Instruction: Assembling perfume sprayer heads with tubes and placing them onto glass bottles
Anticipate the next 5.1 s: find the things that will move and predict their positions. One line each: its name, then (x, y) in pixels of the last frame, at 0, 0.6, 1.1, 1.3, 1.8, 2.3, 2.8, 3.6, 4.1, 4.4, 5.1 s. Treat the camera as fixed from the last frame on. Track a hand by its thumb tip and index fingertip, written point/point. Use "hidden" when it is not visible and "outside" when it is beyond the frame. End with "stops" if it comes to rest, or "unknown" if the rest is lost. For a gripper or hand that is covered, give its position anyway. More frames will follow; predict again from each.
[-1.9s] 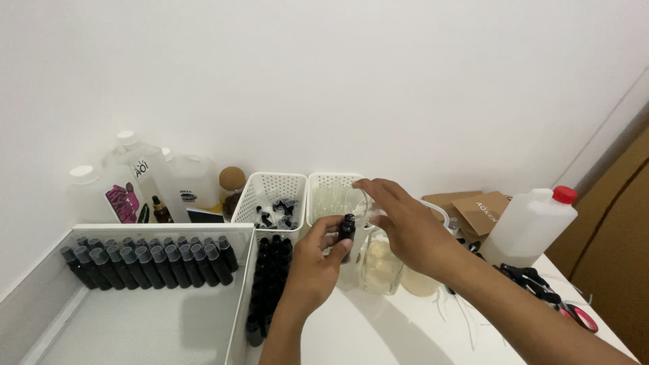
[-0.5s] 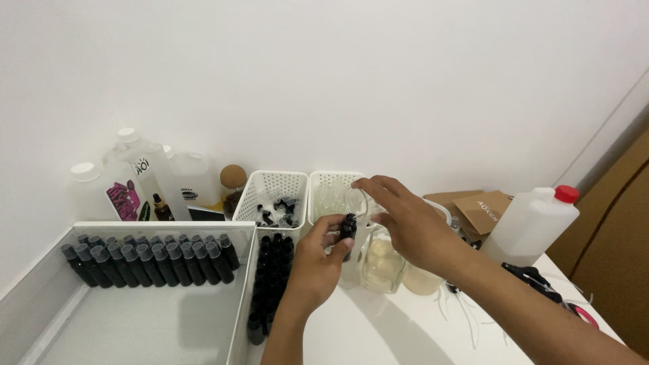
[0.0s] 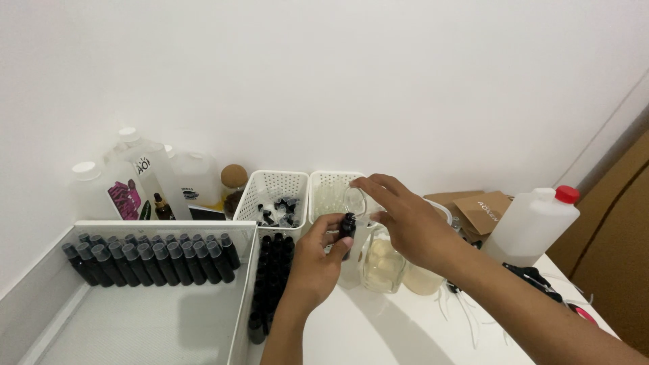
small clear glass beaker: (359, 201) (356, 201) (352, 201) (349, 201) (348, 200) (348, 197) (367, 186) (418, 337) (410, 335) stops
slim black perfume bottle: (346, 235) (344, 234) (343, 234) (342, 234) (342, 233) (343, 233) (350, 240) (324, 228) (319, 226) (320, 227) (328, 256)
left hand: (348, 240)/(347, 219) (346, 239)/(346, 217) (345, 238)/(344, 218) (344, 239)/(345, 218) (343, 240)/(344, 218) (343, 240)/(344, 219) (351, 237)/(352, 219) (328, 233)/(316, 214) (322, 233)/(312, 212) (323, 234)/(312, 214) (332, 264)/(321, 243)
right hand: (383, 214)/(354, 187) (383, 211)/(351, 186) (382, 211)/(348, 190) (387, 211)/(346, 191) (393, 212)/(344, 192) (408, 207)/(338, 195) (372, 202)/(346, 208) (396, 359)/(409, 329) outside/(420, 316) (441, 342)/(440, 337) (462, 342)/outside

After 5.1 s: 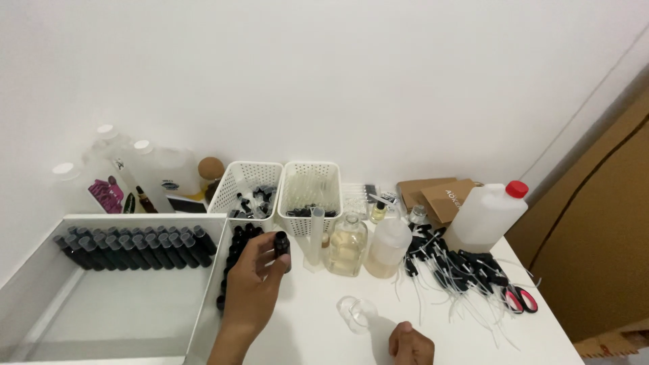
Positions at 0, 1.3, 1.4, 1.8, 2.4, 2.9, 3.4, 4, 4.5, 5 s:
slim black perfume bottle: (283, 250) (290, 200) (290, 200) (286, 198) (300, 195) (293, 202) (291, 197) (290, 193) (283, 196) (289, 182)
black sprayer head with tube: hidden (442, 169) (391, 162) (334, 168) (323, 169) (315, 183) (307, 170) (302, 166) (292, 171) (300, 155)
left hand: (285, 258)/(278, 237) (293, 207)/(293, 191) (292, 207)/(293, 188) (287, 205)/(288, 188) (304, 191)/(310, 176) (312, 196)/(305, 179) (297, 183)/(308, 183) (298, 185)/(308, 182) (290, 181)/(301, 177) (296, 169)/(306, 172)
right hand: (405, 322)/(398, 360) (435, 180)/(436, 160) (389, 170)/(381, 154) (330, 174)/(324, 162) (320, 176)/(318, 165) (300, 181)/(319, 194) (296, 172)/(300, 175) (295, 171)/(306, 174) (290, 169)/(293, 170) (294, 157)/(301, 162)

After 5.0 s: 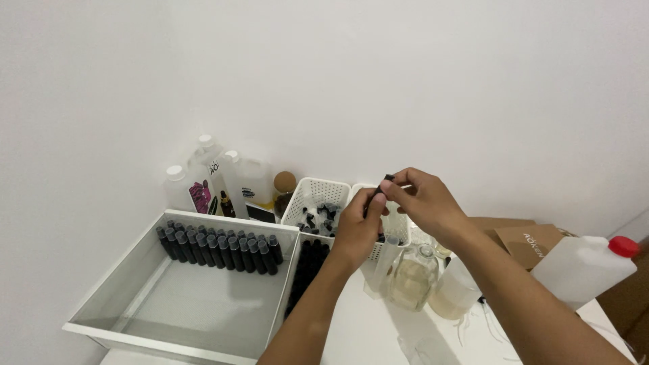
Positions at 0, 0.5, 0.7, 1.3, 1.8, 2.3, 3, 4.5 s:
slim black perfume bottle: (370, 206) (382, 225) (377, 234) (381, 243) (387, 246) (384, 233) (432, 309) (378, 275)
black sprayer head with tube: (386, 182) (392, 189) (387, 198) (389, 205) (401, 226) (375, 204) (421, 272) (375, 240)
left hand: (379, 195)/(387, 198) (381, 202)/(395, 210) (377, 207)/(392, 220) (391, 227)/(402, 228) (391, 252)/(394, 228) (386, 222)/(396, 213) (315, 228)/(316, 224) (373, 254)/(371, 231)
right hand: (382, 184)/(385, 189) (385, 190)/(384, 198) (383, 194)/(368, 209) (384, 206)/(368, 210) (397, 225)/(385, 234) (394, 232)/(390, 205) (438, 313)/(433, 292) (377, 235)/(365, 261)

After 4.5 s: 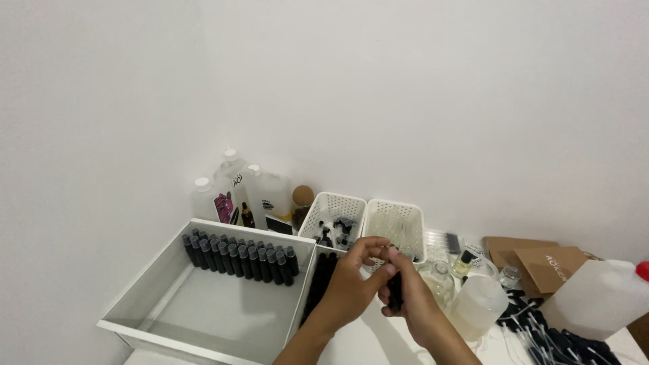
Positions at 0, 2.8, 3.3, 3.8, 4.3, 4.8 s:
slim black perfume bottle: (394, 291) (191, 263) stops
black sprayer head with tube: (391, 255) (186, 250) stops
small clear sprayer cap: (390, 250) (184, 246) stops
clear glass bottle of pale yellow liquid: (434, 287) (434, 287) (434, 287) (422, 293) (412, 308) (409, 313)
left hand: (390, 268)/(388, 245) (388, 312)/(376, 286) (389, 320)/(382, 308) (392, 326)/(383, 313) (389, 322)/(380, 306) (386, 319)/(380, 304)

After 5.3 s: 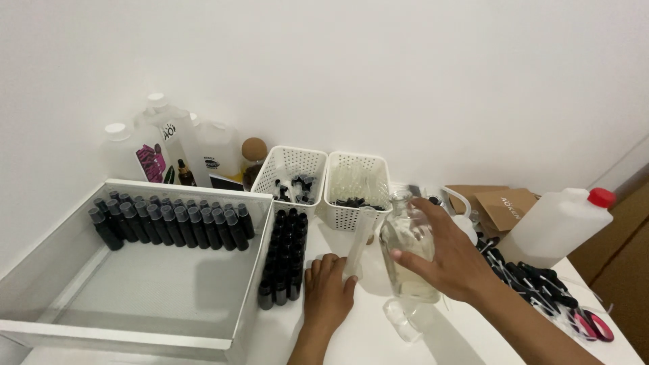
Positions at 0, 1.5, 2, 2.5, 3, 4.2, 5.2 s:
clear glass bottle of pale yellow liquid: (410, 253) (437, 252) (437, 253) (439, 255) (440, 256) (444, 253) (445, 253)
right hand: (395, 255)/(412, 201) (406, 255)/(389, 204) stops

